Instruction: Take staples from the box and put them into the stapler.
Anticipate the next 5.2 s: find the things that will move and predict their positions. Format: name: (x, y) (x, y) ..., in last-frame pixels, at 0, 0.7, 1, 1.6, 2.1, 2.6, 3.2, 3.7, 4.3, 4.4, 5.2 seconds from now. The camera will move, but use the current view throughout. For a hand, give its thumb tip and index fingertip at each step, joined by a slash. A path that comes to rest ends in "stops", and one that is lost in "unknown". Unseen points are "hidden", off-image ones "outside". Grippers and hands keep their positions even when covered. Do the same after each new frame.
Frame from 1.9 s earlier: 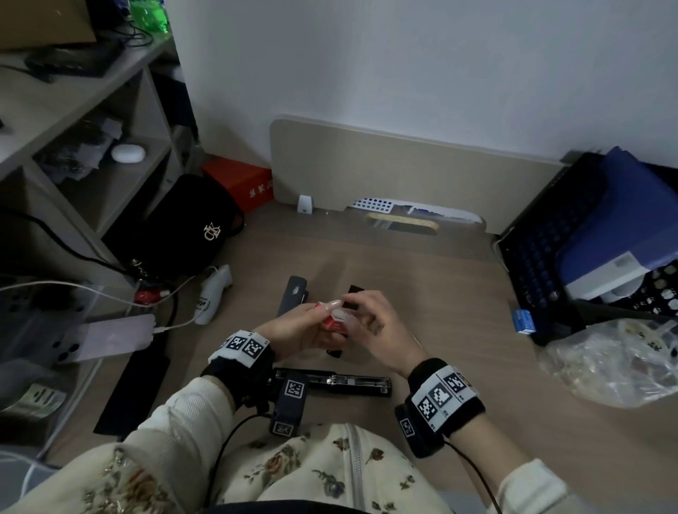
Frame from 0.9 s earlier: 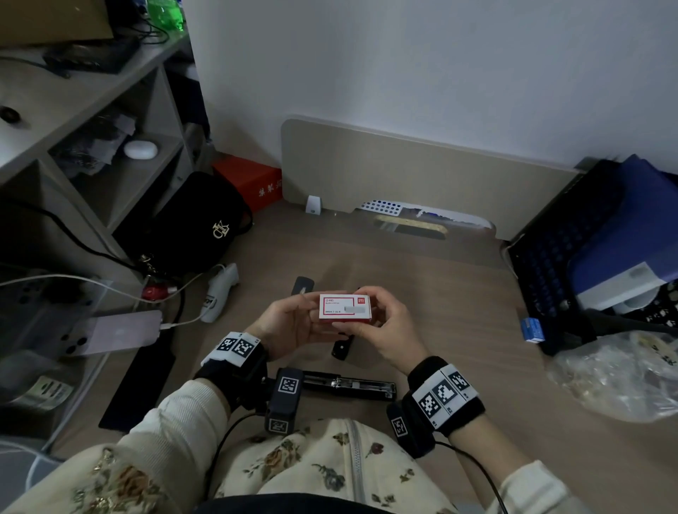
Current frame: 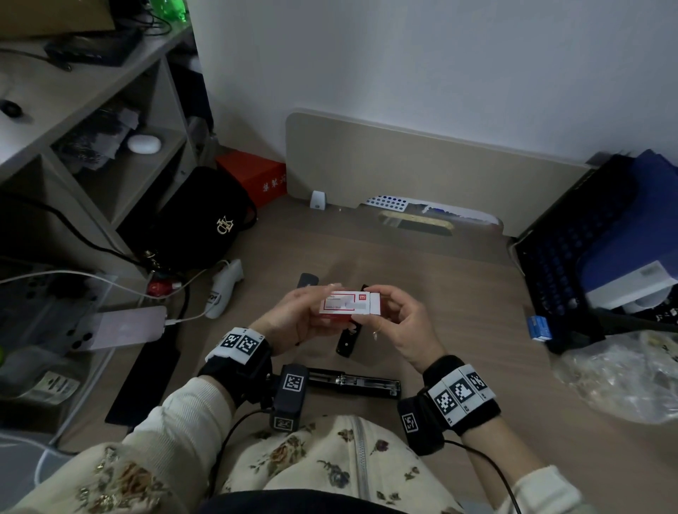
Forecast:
left hand: (338, 288)/(352, 292) (346, 294)/(348, 292) (347, 295)/(347, 291) (350, 295)/(350, 291) (352, 294)/(350, 292) (351, 293)/(348, 292) (344, 289)/(342, 290) (345, 291)/(344, 291) (346, 289)/(344, 288) (346, 289)/(344, 289) (353, 292)/(351, 293)
right hand: (359, 320)/(365, 292) (383, 296)/(382, 287) (372, 290)/(377, 302) (379, 282)/(379, 299) (376, 286)/(378, 298) (380, 296)/(377, 296) (390, 293)/(385, 289) (377, 297)/(375, 296) (376, 296)/(374, 295) (378, 295)/(374, 292) (382, 293)/(377, 289)

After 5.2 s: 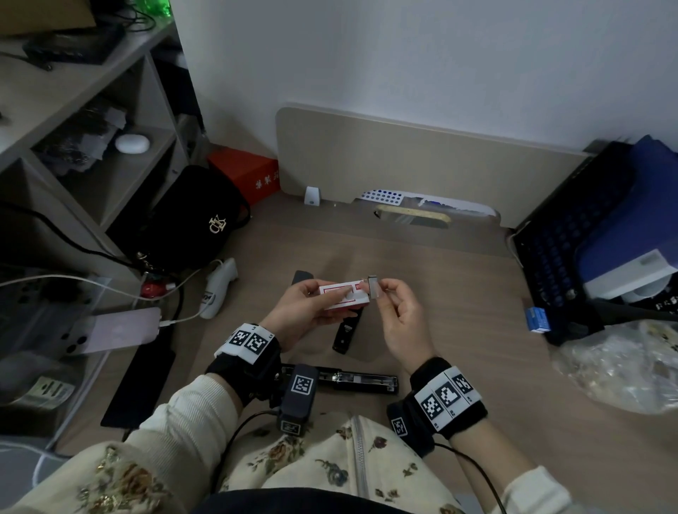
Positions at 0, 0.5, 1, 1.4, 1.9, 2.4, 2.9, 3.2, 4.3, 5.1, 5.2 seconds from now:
red and white staple box: (344, 295) (354, 311) (380, 344) stops
strip of metal staples: hidden hidden hidden (397, 328) (357, 326) (359, 331) (362, 330) (364, 331) (333, 326) (348, 332) (355, 337)
left hand: (345, 289)/(344, 290) (355, 302)/(359, 297) (333, 301)/(340, 303) (334, 294)/(343, 299) (368, 307)/(360, 347) (364, 317)/(359, 338) (364, 321)/(357, 335) (357, 315)/(347, 329) (335, 316)/(328, 330) (345, 323)/(351, 327) (349, 328)/(356, 330)
right hand: (375, 289)/(370, 286) (368, 311)/(363, 310) (390, 338)/(385, 345) (395, 323)/(391, 335) (357, 333)/(358, 329) (356, 333)/(361, 327) (358, 334)/(363, 328) (363, 340)/(369, 334) (379, 381)/(381, 377) (367, 361)/(369, 351) (359, 349)/(363, 337)

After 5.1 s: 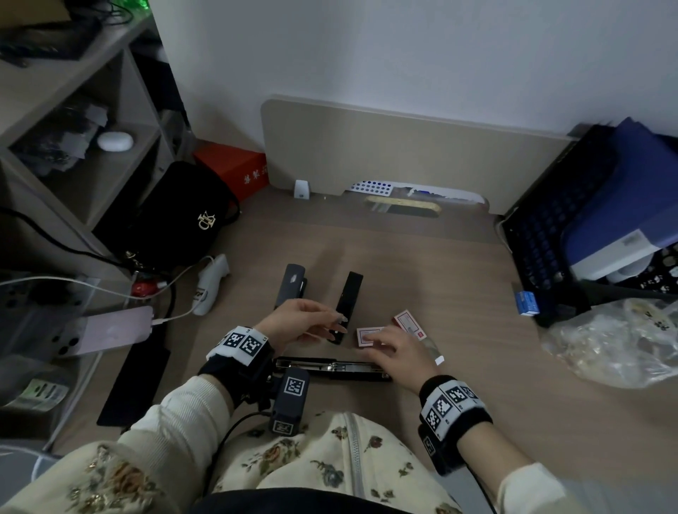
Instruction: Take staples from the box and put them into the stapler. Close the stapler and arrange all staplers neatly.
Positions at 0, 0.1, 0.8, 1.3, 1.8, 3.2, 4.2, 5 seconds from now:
strip of metal staples: (341, 322) (348, 326) (351, 327) (366, 338) hidden hidden hidden hidden
left hand: (337, 313)/(344, 317) (342, 318)/(348, 319) (350, 322)/(363, 331) (352, 336)/(364, 327) (316, 320)/(328, 323) (283, 344)/(283, 353) (332, 346)/(320, 355) (347, 338)/(342, 350)
right hand: (361, 350)/(362, 340) (352, 338)/(355, 327) (353, 330)/(348, 329) (364, 345)/(363, 340) (378, 369)/(383, 365) (378, 373)/(388, 378) (361, 373)/(382, 385) (377, 397)/(383, 363)

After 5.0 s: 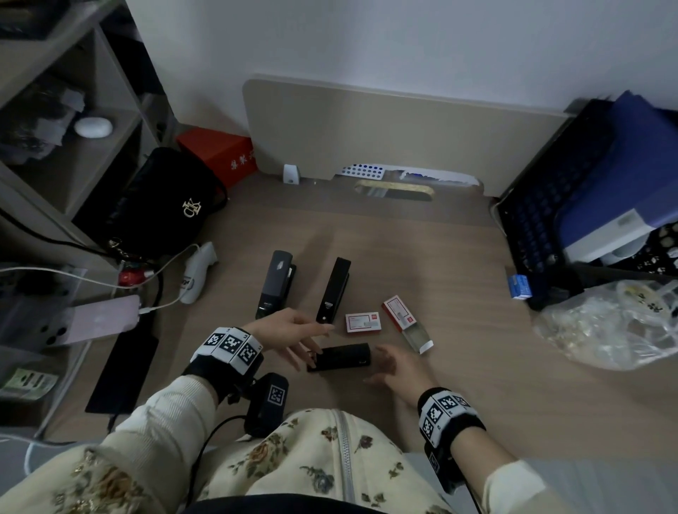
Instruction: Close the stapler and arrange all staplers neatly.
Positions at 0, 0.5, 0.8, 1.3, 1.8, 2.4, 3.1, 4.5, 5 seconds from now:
red and white staple box: (399, 313) (399, 313) (399, 313) (402, 291) (312, 312) (304, 321) (324, 333) (392, 334) (393, 334)
left hand: (332, 324)/(328, 337) (314, 317)/(316, 326) (303, 319)/(309, 328) (314, 306)/(318, 318) (318, 293)/(316, 303) (314, 307)/(314, 318) (334, 315)/(334, 336) (294, 286)/(301, 285) (276, 281)/(289, 281)
right hand: (365, 381)/(372, 348) (402, 347)/(430, 327) (402, 345)/(426, 339) (412, 321)/(425, 321) (347, 334)/(352, 311) (346, 314)/(338, 332) (332, 335)/(335, 341) (368, 335)/(374, 323) (348, 363)/(348, 354)

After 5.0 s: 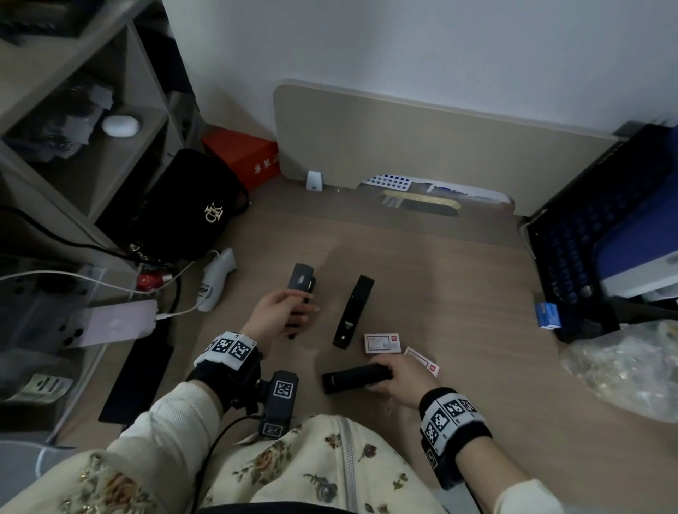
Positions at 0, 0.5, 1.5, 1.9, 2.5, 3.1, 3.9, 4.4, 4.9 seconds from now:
short black stapler: (357, 377) (377, 343) (369, 322) (379, 316) (369, 317) (374, 311) (385, 302) stops
slim black stapler: (354, 312) (354, 312) (354, 312) (354, 312) (353, 308) (360, 306) (373, 294) stops
grey stapler: (300, 291) (300, 291) (319, 298) (332, 298) (331, 301) (338, 301) (351, 291) stops
left hand: (297, 297)/(310, 298) (277, 274)/(277, 267) (326, 313)/(315, 285) (338, 315)/(330, 286) (331, 299)/(325, 290) (346, 308)/(343, 301) (360, 289)/(356, 282) (356, 286)/(355, 277) (349, 283)/(335, 274)
right hand: (366, 388)/(367, 379) (400, 349)/(381, 328) (388, 302)/(365, 304) (405, 303)/(387, 303) (378, 320)/(373, 295) (359, 337)/(365, 313) (366, 316)/(374, 300) (361, 314)/(371, 301) (397, 308)/(406, 307)

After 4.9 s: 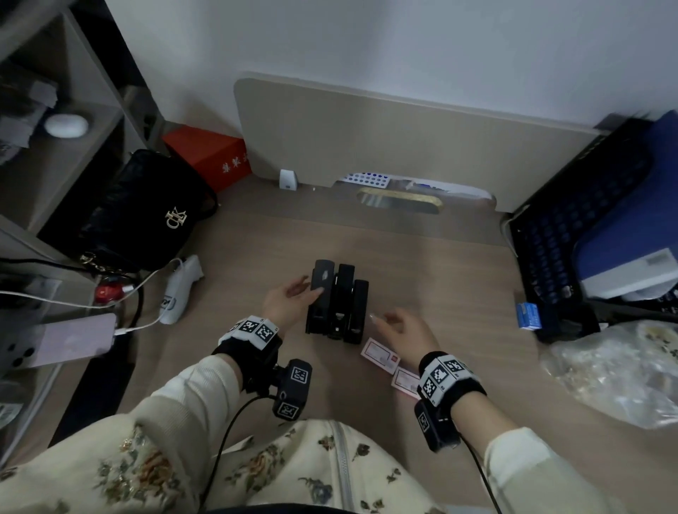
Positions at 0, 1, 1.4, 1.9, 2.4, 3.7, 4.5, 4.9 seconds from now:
red and white staple box: (380, 356) (381, 313) (372, 315) (375, 317) (374, 317) hidden hidden hidden
red and white staple box: (408, 383) (408, 383) (408, 383) (408, 383) (410, 369) (375, 316) (373, 311) (373, 309)
left hand: (320, 290)/(308, 279) (294, 304)/(298, 300) (325, 320)/(319, 294) (326, 325)/(319, 296) (330, 332)/(322, 300) (322, 335)/(321, 299) (323, 341)/(322, 309) (321, 342)/(321, 310)
right hand: (371, 316)/(382, 312) (371, 311)/(388, 326) (371, 330)/(376, 312) (381, 335)/(377, 314) (399, 381)/(416, 357) (371, 313)/(384, 309) (366, 334)/(367, 309) (370, 332)/(366, 324)

